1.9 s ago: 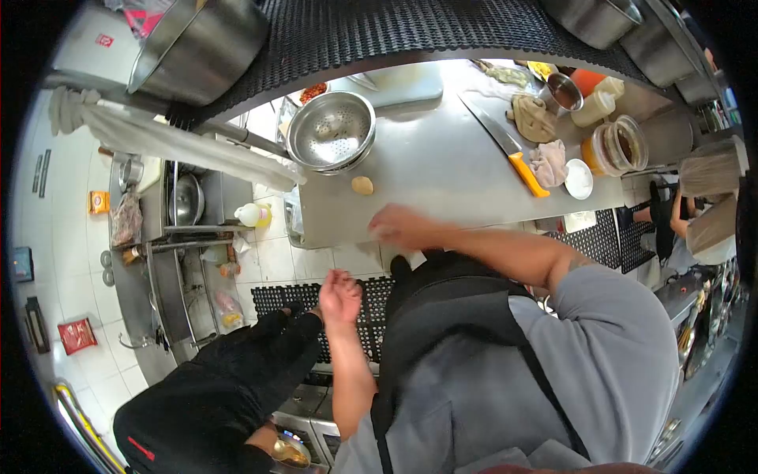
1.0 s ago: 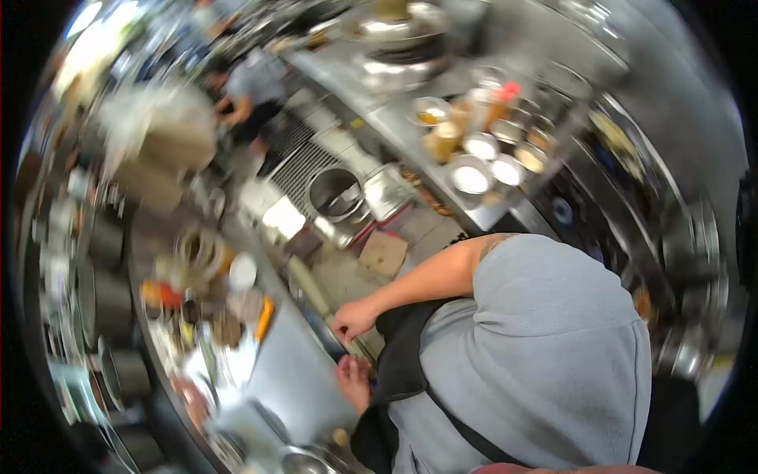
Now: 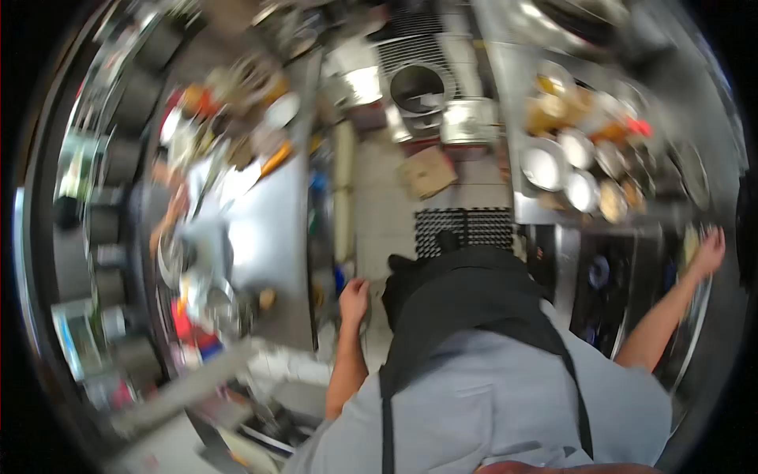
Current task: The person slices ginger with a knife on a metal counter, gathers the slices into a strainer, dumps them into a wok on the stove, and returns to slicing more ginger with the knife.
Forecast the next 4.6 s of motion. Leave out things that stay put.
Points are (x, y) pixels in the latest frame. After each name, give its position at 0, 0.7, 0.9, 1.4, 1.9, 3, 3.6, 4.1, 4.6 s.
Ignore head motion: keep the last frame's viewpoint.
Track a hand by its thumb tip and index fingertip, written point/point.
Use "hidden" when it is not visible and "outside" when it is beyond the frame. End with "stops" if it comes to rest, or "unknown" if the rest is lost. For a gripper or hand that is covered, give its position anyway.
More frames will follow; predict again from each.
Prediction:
piece of ginger root: (267, 299) (267, 296) (274, 290) (274, 216) (276, 217) stops
long knife with orange handle: (256, 173) (256, 173) (256, 173) (261, 174) (278, 202) (286, 216) (278, 215) stops
left hand: (365, 284)/(362, 283) (264, 297)/(250, 299) (273, 286)/(263, 288) (277, 211)/(262, 213) (273, 219)/(263, 213) stops
right hand: (714, 229)/(718, 227) (334, 214)/(330, 203) (297, 205)/(290, 196) (266, 169)/(262, 167) (282, 203)/(282, 196) (292, 217)/(295, 213) (283, 217)/(285, 215) stops

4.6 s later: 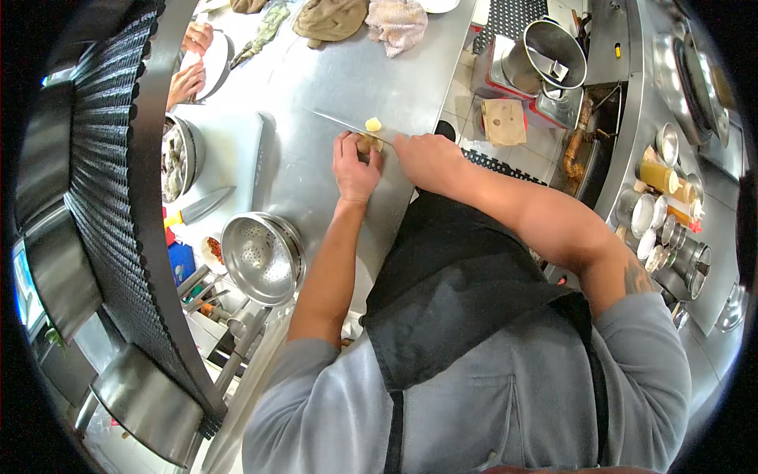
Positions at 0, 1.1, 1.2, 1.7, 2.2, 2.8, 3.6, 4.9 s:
piece of ginger root: (370, 145) (366, 149) (366, 149) (364, 150) (354, 150) (358, 140) (358, 152) (361, 148)
long knife with orange handle: (379, 139) (376, 147) (376, 146) (375, 148) (367, 84) (422, 133) (413, 142) (382, 152)
left hand: (371, 149)/(360, 136) (366, 155)/(356, 144) (366, 156)/(356, 144) (368, 157)/(358, 148) (363, 171)/(348, 169) (368, 146)/(348, 129) (363, 161)/(343, 137) (362, 152)/(353, 140)
right hand: (409, 158)/(409, 153) (410, 163)/(411, 158) (410, 162)/(411, 157) (414, 168)/(414, 162) (409, 119)/(418, 114) (450, 153)/(459, 149) (444, 158)/(453, 153) (419, 171)/(420, 162)

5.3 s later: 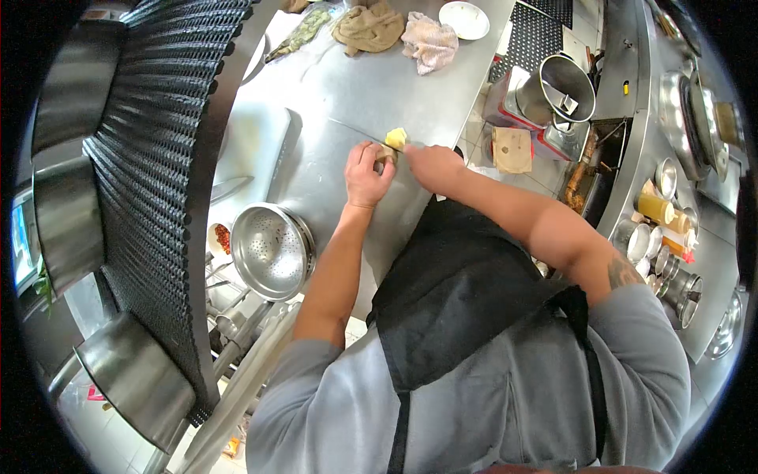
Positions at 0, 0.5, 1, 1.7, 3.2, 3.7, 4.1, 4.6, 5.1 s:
right hand: (419, 166)/(417, 159) (430, 172)/(432, 168) (416, 165)/(414, 159) (427, 171)/(429, 167) (412, 163)/(412, 157) (424, 177)/(426, 170) (414, 169)/(415, 165) (426, 176)/(427, 167) (417, 173)/(417, 166)

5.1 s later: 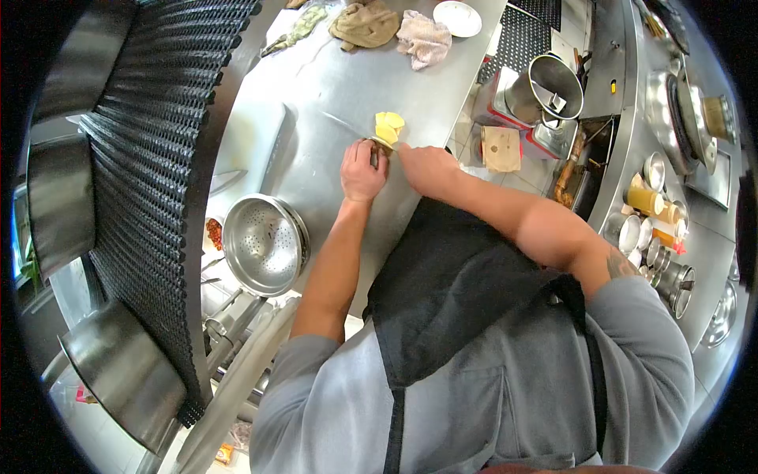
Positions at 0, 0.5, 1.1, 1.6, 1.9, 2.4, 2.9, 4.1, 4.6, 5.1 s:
long knife with orange handle: (384, 143) (377, 139) (421, 122) (470, 129) (463, 133) (399, 154) (396, 156) (391, 152) (390, 152) (387, 148)
pile of yellow ginger slices: (388, 126) (388, 126) (388, 126) (391, 114) (382, 104) stops
left hand: (380, 149)/(374, 142) (378, 150)/(374, 149) (376, 142)/(366, 122) (390, 120)/(391, 108) (374, 92)/(360, 77) (375, 153)/(368, 144) stops
right hand: (412, 164)/(412, 158) (403, 159)/(403, 153) (435, 139)/(441, 136) (477, 150)/(485, 151) (476, 160)/(482, 159) (429, 174)/(429, 165) (426, 178)/(425, 170) (418, 172)/(420, 165) stops

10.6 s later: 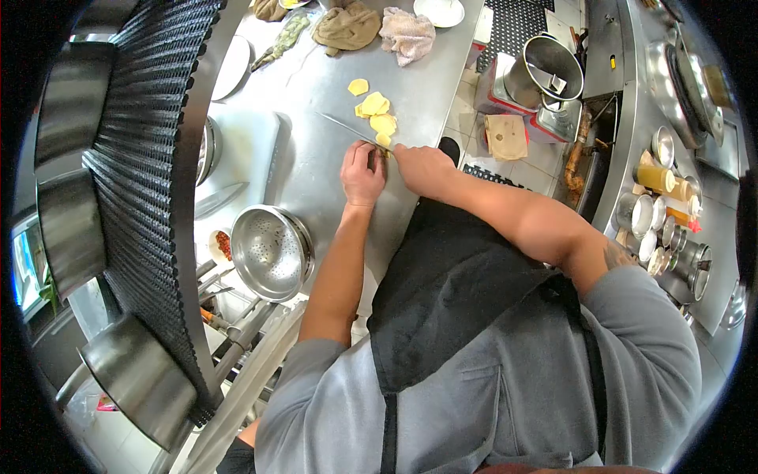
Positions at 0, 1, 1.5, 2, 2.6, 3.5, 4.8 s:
long knife with orange handle: (380, 147) (386, 149) (383, 151) (379, 150) (379, 154) (371, 150) (530, 172)
left hand: (376, 152)/(371, 146) (374, 155)/(372, 150) (374, 153)/(371, 148) (373, 154)/(369, 148) (372, 155)/(370, 150) (370, 158)/(368, 154) (369, 114)/(363, 110)
right hand: (408, 166)/(408, 160) (418, 170)/(417, 159) (413, 172)/(414, 164) (409, 172)/(409, 164) (402, 174)/(404, 167) (396, 173)/(397, 166) (535, 196)/(539, 196)

